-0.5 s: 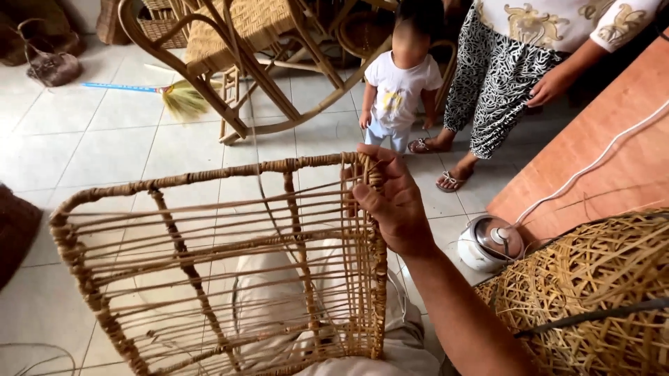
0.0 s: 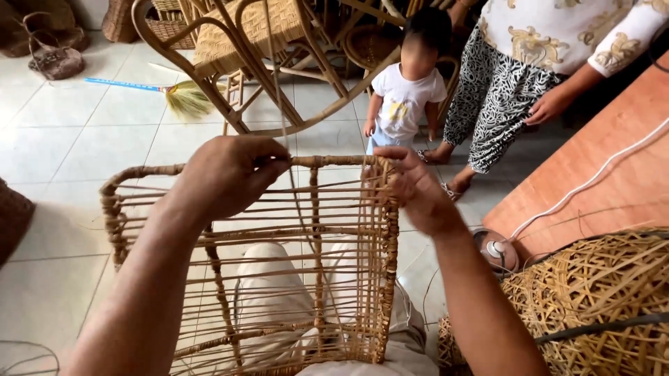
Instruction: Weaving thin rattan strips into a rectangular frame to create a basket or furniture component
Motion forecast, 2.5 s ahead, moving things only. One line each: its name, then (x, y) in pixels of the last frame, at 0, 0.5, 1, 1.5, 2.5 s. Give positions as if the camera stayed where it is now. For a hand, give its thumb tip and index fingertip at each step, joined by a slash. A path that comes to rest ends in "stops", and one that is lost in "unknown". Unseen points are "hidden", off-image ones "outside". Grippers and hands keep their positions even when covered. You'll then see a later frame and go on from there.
rectangular rattan basket frame: (261, 261) (263, 294) (254, 308) (255, 287) (232, 282)
thin rattan weaving strip: (291, 175) (318, 198) (367, 199) (348, 185) (332, 196)
left hand: (282, 169)/(287, 161) (303, 187)/(295, 179) (312, 211)/(287, 188) (305, 199)/(277, 176) outside/(318, 345)
right hand: (388, 176)/(371, 149) (302, 158)/(317, 179) (375, 164)/(369, 181) (386, 108)/(361, 106) (364, 114)/(351, 127)

